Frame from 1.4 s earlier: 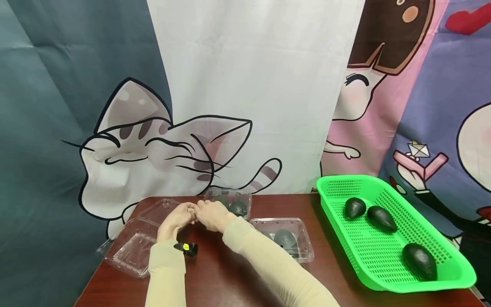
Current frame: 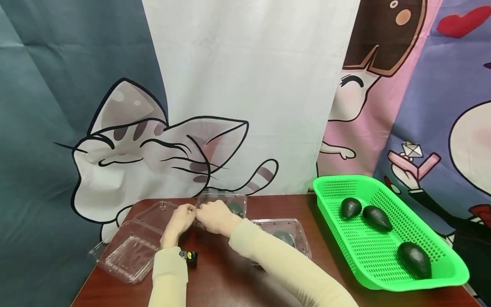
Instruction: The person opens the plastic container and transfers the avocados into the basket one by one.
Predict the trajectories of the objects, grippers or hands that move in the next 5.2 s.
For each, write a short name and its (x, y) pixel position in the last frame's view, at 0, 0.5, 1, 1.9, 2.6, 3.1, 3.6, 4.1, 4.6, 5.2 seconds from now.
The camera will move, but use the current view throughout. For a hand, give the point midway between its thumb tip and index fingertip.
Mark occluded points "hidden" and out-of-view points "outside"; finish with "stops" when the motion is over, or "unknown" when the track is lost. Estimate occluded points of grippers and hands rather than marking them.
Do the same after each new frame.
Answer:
right hand: (201, 219) (211, 217) (213, 203) (215, 175) (220, 170) (218, 175) (218, 174) (208, 206) (204, 219) (202, 219)

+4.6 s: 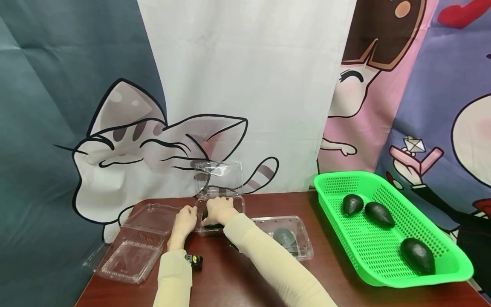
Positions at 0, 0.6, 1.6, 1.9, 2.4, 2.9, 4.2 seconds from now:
dark green avocado: (210, 217) (208, 215) (203, 205) (207, 201) (244, 206) (305, 185) (338, 191)
right hand: (204, 218) (203, 218) (200, 209) (207, 205) (242, 208) (304, 186) (338, 195)

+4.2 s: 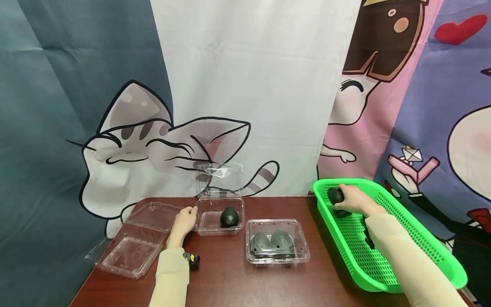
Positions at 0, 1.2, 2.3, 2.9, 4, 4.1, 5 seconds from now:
dark green avocado: (229, 217) (229, 217) (229, 217) (229, 217) (221, 217) (220, 217) (216, 197)
right hand: (336, 200) (330, 202) (276, 184) (225, 207) (215, 220) (215, 221) (214, 201)

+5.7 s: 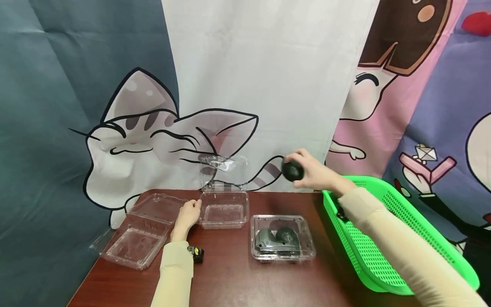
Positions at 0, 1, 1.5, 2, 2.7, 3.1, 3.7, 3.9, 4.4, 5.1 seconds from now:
dark green avocado: (292, 171) (349, 217) (348, 218) (350, 219) (355, 221) stops
left hand: (197, 206) (198, 207) (198, 207) (198, 206) (198, 193) (214, 199) (244, 232) (249, 235) (249, 234) (256, 237)
right hand: (290, 174) (347, 221) (345, 223) (345, 223) (345, 207) (326, 216) (279, 234) (271, 241) (252, 254) (255, 257)

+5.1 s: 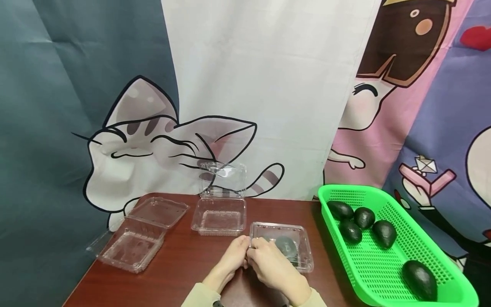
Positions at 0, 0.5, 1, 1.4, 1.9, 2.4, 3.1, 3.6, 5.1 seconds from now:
right hand: (249, 265) (251, 262) (251, 260) (253, 253) (271, 266) (299, 270) (301, 240) (301, 209) (288, 202)

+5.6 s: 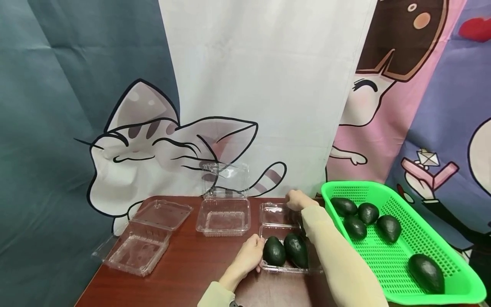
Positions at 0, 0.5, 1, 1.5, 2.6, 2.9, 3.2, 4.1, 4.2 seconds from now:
dark green avocado: (274, 252) (274, 252) (274, 252) (273, 249) (272, 243) (275, 238) (282, 231) (359, 205) (362, 209)
right hand: (287, 205) (276, 202) (279, 230) (272, 245) (269, 245) (273, 240) (280, 232) (357, 206) (362, 209)

